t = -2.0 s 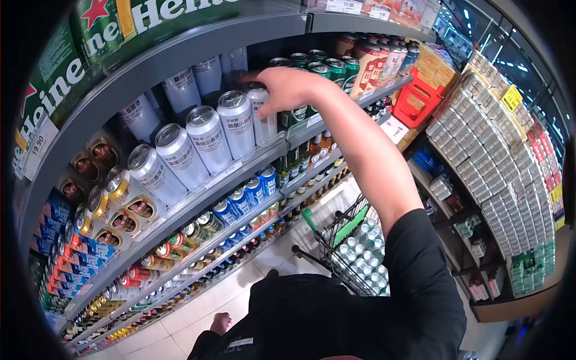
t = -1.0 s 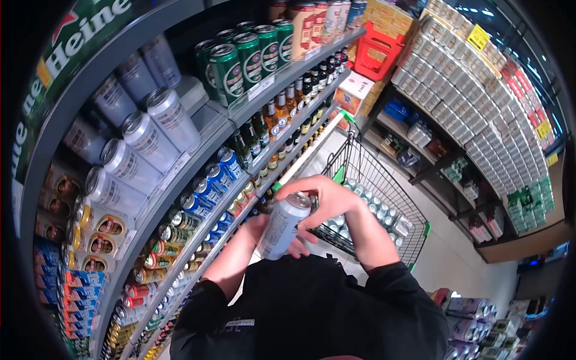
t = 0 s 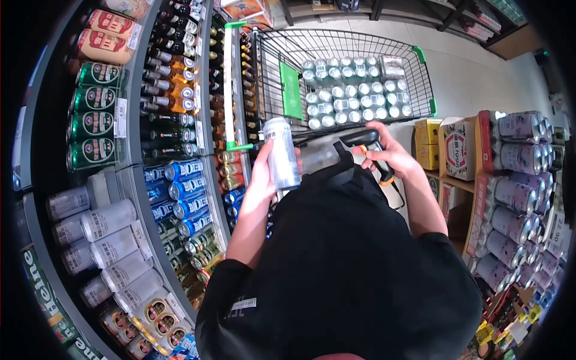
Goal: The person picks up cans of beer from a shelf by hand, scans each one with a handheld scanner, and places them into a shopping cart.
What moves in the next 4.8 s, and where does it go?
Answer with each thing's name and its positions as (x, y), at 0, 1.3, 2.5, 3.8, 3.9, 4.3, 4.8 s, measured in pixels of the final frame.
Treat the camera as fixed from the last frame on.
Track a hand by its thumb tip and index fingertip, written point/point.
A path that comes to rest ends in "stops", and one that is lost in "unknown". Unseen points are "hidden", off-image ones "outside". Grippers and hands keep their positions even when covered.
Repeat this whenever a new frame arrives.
silver craft wheat beer can: (282, 155) (313, 123) (306, 123) (300, 148) stops
silver craft wheat beer can: (110, 219) (110, 219) (110, 219) (110, 219) (110, 219) (105, 216) (88, 206)
left hand: (267, 140)/(289, 141) (296, 113)/(302, 109) (266, 137)/(261, 147) (263, 201)/(260, 200) (267, 220)/(268, 220) (314, 270)/(320, 271) (266, 252)/(272, 250)
right hand: (368, 155)/(366, 126) (305, 130)/(307, 118) (300, 130)/(318, 120) (202, 168)/(199, 162) (151, 199)/(142, 189) (102, 241)/(79, 222) (86, 233)/(63, 210)

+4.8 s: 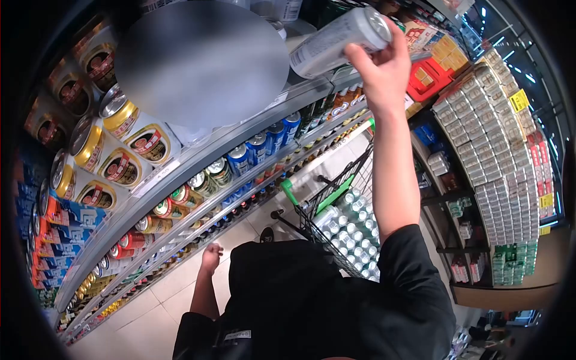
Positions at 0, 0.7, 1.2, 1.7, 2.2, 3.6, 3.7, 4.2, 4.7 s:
silver craft wheat beer can: (340, 42) (321, 214) (323, 215) (321, 222) (317, 225) (334, 227) stops
black and orange handheld scanner: hidden hidden (318, 284) (354, 265) (334, 255) (328, 268) stops
left hand: (217, 243)/(221, 247) (312, 198)/(338, 214) (322, 194)/(341, 215) (324, 205)/(334, 221) (322, 208)/(329, 224) (325, 237)/(329, 234) (324, 237)/(328, 233) (328, 232)/(332, 232) (222, 243)/(222, 246)
right hand: (348, 44)/(373, 18) (341, 221)/(336, 218) (320, 284)/(315, 288) (361, 266)/(371, 251) (348, 261)/(359, 238) (335, 222)/(338, 230) (333, 219)/(337, 228) (331, 220)/(332, 226) (339, 94)/(342, 88)

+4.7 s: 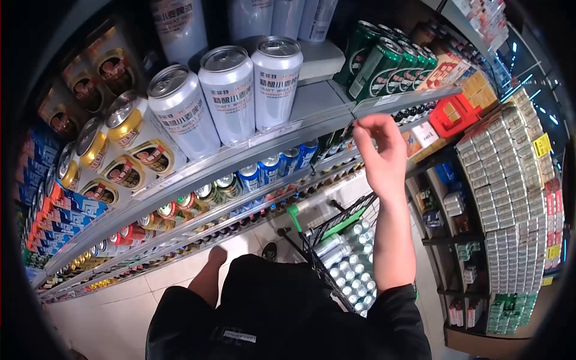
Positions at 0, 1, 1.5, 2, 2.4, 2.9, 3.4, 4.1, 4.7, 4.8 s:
silver craft wheat beer can: (275, 83) (327, 202) (312, 224) (344, 250) (352, 266) (360, 278) (366, 288) (342, 266) stops
black and orange handheld scanner: (322, 296) (322, 296) (322, 296) (325, 309) (377, 301) (362, 330) hidden hidden hidden hidden
left hand: (222, 250)/(221, 254) (273, 222)/(291, 222) (306, 213)/(336, 228) (357, 247)/(353, 253) (367, 269)/(363, 268) (370, 278)/(369, 282) (383, 293)/(377, 282) (341, 275)/(334, 261) (336, 273)/(332, 257) (333, 271)/(329, 258)
right hand: (355, 131)/(360, 124) (342, 217)/(342, 138) (338, 280)/(346, 281) (327, 313)/(332, 310) (381, 310)/(404, 295) (367, 338)/(372, 329) (388, 279)/(377, 276) (349, 254)/(353, 262) stops

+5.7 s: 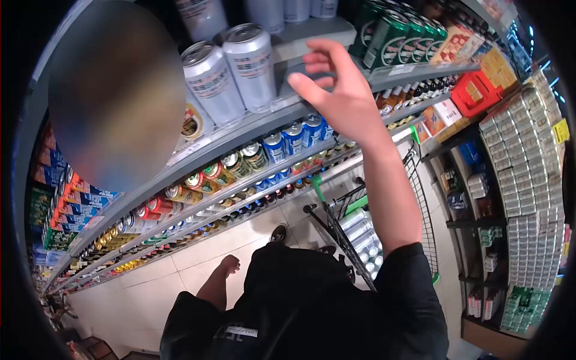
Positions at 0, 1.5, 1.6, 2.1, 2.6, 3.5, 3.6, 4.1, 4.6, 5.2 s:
silver craft wheat beer can: (251, 67) (354, 234) (364, 236) (382, 255) (389, 254) (403, 276) (401, 273) (382, 251) (375, 248) (372, 250)
black and orange handheld scanner: hidden (330, 307) (335, 307) (404, 311) (415, 293) (391, 310) (389, 311) (380, 316) stops
left hand: (240, 262)/(241, 264) (358, 215)/(360, 240) (368, 218)/(368, 241) (392, 243)/(382, 257) (399, 243)/(394, 254) (405, 263)/(396, 277) (400, 261)/(396, 277) (368, 253)/(363, 251) (366, 260)/(362, 249) (378, 252)/(375, 255)
right hand: (293, 81)/(312, 45) (330, 306)/(321, 302) (334, 306)/(327, 302) (388, 313)/(408, 309) (395, 299)/(412, 286) (415, 279)/(410, 270) (414, 271)/(409, 263) (389, 242)/(390, 248) (379, 240)/(380, 244) (392, 243)/(389, 246)

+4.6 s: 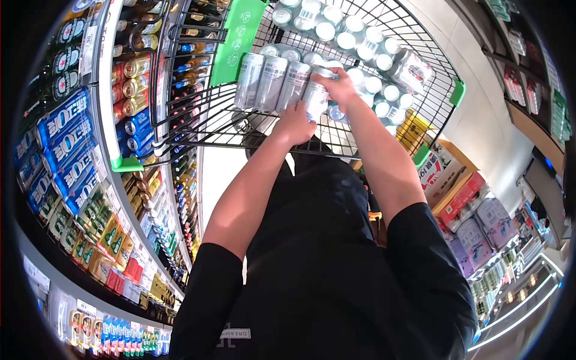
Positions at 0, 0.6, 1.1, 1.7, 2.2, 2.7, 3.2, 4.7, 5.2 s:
silver craft wheat beer can: hidden hidden hidden hidden hidden (113, 278) (168, 231) (363, 132) (341, 102)
black and orange handheld scanner: (373, 214) (373, 214) (373, 214) (373, 214) (373, 214) (373, 214) (292, 220) hidden hidden
left hand: (313, 122)/(299, 104) (300, 129)/(304, 130) (214, 218)/(216, 217) (174, 215)/(184, 213) (129, 255)/(127, 236) (95, 301)/(120, 307) (127, 247)/(188, 250) (387, 138)/(369, 117) (329, 127)/(319, 102)
right hand: (312, 76)/(328, 72) (341, 68)/(343, 70) unknown

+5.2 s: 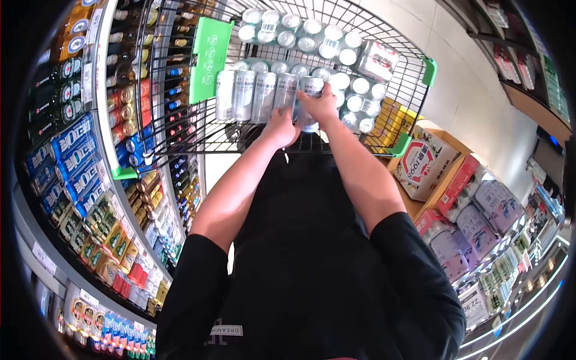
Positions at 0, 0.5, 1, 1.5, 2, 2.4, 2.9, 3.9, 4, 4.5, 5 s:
white and gold beer can: (77, 310) (77, 310) (77, 310) (77, 310) (77, 310) (71, 311) (110, 307) (165, 224) (174, 216) (190, 203) (276, 155)
black and orange handheld scanner: hidden hidden (319, 201) hidden hidden hidden hidden (280, 217) (263, 227) (280, 199) hidden
left hand: (298, 127)/(287, 105) (292, 131)/(285, 117) (201, 175)/(203, 172) (204, 220)/(207, 221) (206, 233)/(206, 230) (206, 240)/(208, 237) (115, 305)/(114, 295) (139, 237)/(166, 236) (151, 229)/(177, 228) (170, 214)/(198, 214) (292, 191)/(282, 143)
right hand: (299, 96)/(325, 85) (296, 95)/(326, 84) (321, 93)/(337, 89) (114, 191)/(114, 187) (80, 327)/(63, 322) (81, 326)/(63, 321) (111, 330)/(87, 316) (257, 249)/(270, 232) (236, 272)/(251, 245) (273, 236)/(282, 211) (294, 180)/(302, 152)

